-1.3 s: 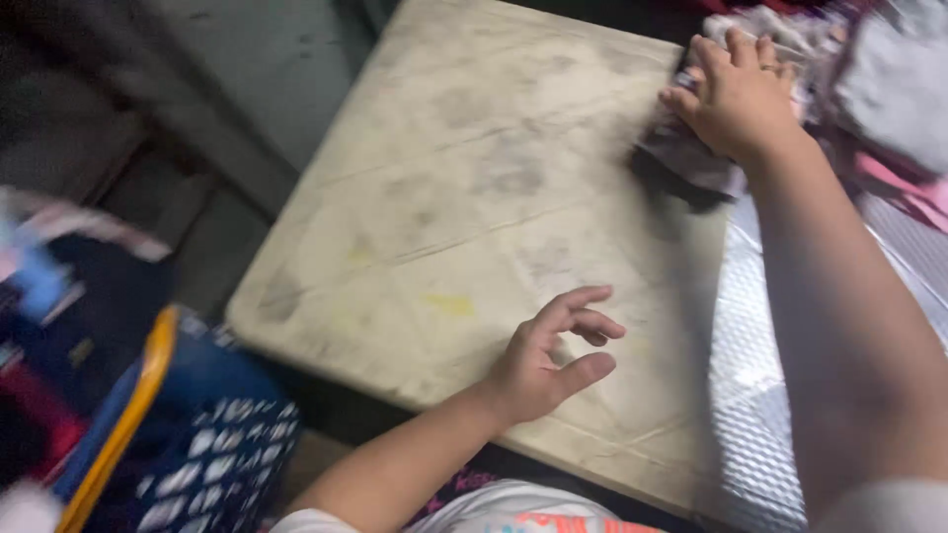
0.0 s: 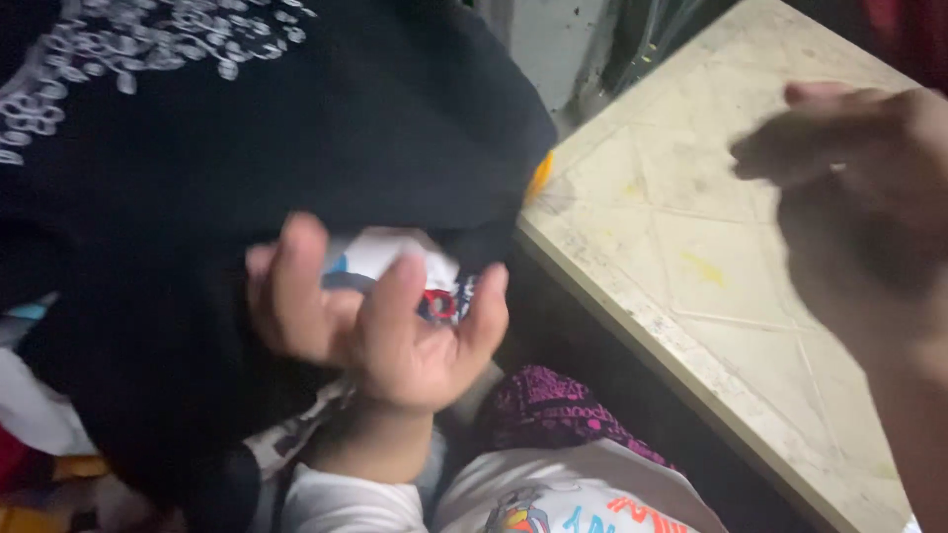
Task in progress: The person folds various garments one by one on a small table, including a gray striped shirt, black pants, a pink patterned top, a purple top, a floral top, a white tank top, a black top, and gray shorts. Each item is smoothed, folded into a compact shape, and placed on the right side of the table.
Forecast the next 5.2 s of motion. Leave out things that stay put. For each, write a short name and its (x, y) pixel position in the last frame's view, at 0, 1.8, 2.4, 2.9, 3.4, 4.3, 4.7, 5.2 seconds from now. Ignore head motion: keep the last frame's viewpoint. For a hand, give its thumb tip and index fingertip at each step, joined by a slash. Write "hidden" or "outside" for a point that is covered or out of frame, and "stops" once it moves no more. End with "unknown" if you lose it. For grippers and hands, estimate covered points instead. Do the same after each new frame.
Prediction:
black top with white floral print: (252, 155) (878, 430) (825, 343) (827, 360) (818, 358) (805, 376) (830, 354) (814, 349)
left hand: (489, 282)/(408, 268) (835, 241)/(809, 212) (646, 390)/(715, 368) (748, 275)/(794, 241) (807, 195)/(785, 192) (673, 404)/(697, 391) (792, 247)/(767, 240) (794, 440)/(826, 344)
right hand: (743, 152)/(738, 165) outside (843, 516)/(871, 479) (904, 435)/outside outside outside outside (924, 425)/outside

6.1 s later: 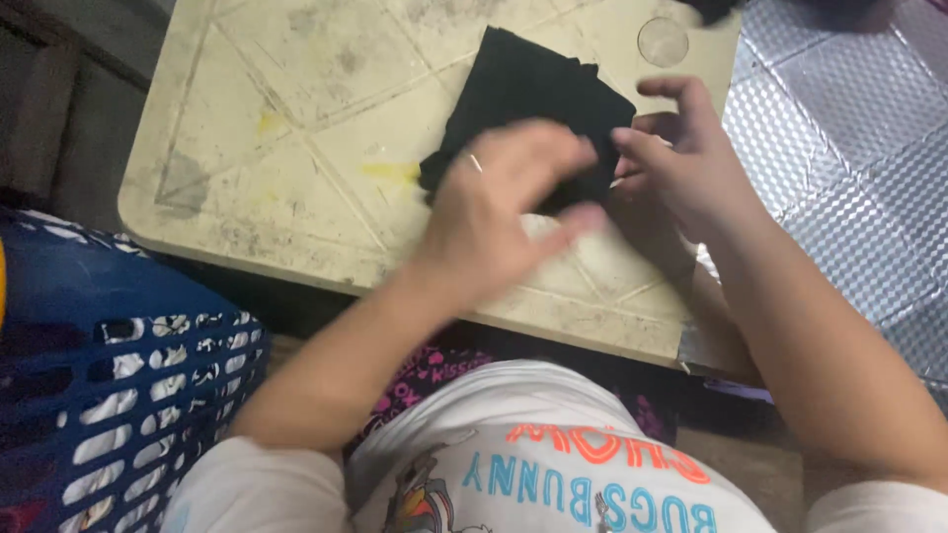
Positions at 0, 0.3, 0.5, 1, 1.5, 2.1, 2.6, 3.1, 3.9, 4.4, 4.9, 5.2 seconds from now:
black top with white floral print: (530, 118) (555, 105) (570, 125) (618, 125) outside outside outside hidden hidden hidden hidden hidden
gray shorts: hidden hidden hidden hidden hidden hidden hidden hidden hidden (453, 131) (745, 354) (611, 188)
left hand: (594, 240)/(581, 167) (508, 152)/(517, 97) (492, 73)/(551, 102) (569, 113)/(613, 103) (623, 166)/(626, 109) (630, 176)/(624, 119) (630, 230)/(641, 143) (306, 475)/(254, 400) outside (309, 209)/(306, 178) (621, 221)/(733, 149) (536, 195)/(565, 125)
right hand: (621, 139)/(645, 88) (591, 126)/(626, 42) (543, 255)/(509, 232) (660, 160)/(693, 52) outside outside outside (351, 175)/(303, 105) unknown

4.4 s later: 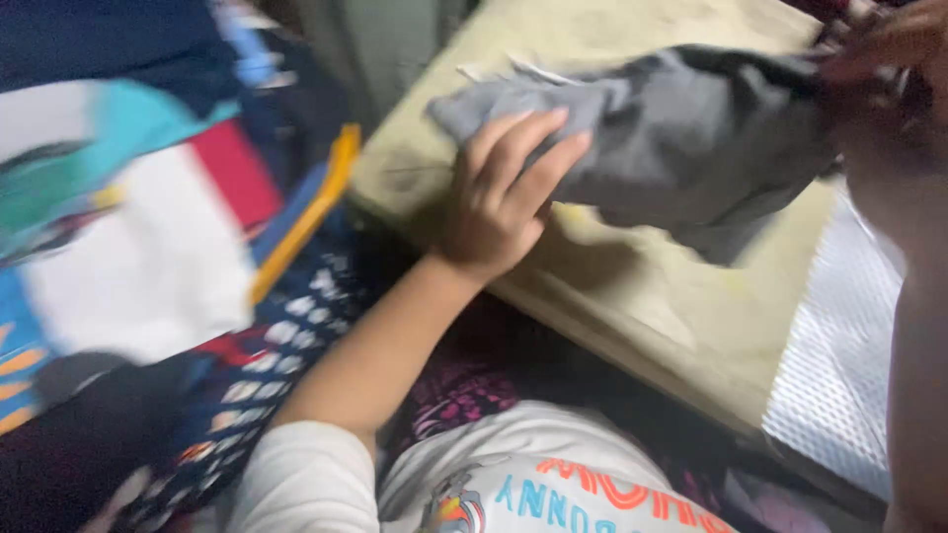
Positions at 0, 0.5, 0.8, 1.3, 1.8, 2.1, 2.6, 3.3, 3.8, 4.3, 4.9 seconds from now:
gray shorts: (652, 141) (847, 257) (724, 225) (738, 230) (689, 278) (713, 273) (723, 276) (732, 227) (720, 257) (699, 266) (683, 262)
left hand: (537, 169)/(576, 135) (768, 191)/(849, 150) (663, 220)/(699, 175) (610, 261)/(628, 244) (665, 170)/(675, 105) (664, 148)/(682, 111) (581, 336)/(619, 282) (703, 143)/(693, 131) (627, 258)/(617, 234) (645, 272)/(612, 257) (593, 263)/(613, 239)

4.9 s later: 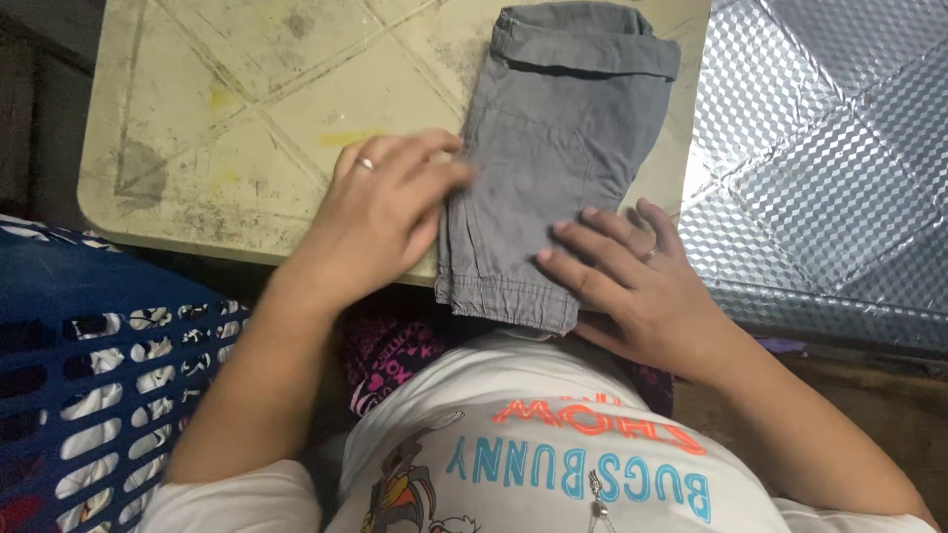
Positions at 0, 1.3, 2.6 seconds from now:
gray shorts: (551, 166) (547, 118) outside
left hand: (442, 208)/(453, 170) (493, 121)/(452, 51) outside
right hand: (579, 336)/(545, 257) (557, 209)/(523, 106) (606, 90)/outside

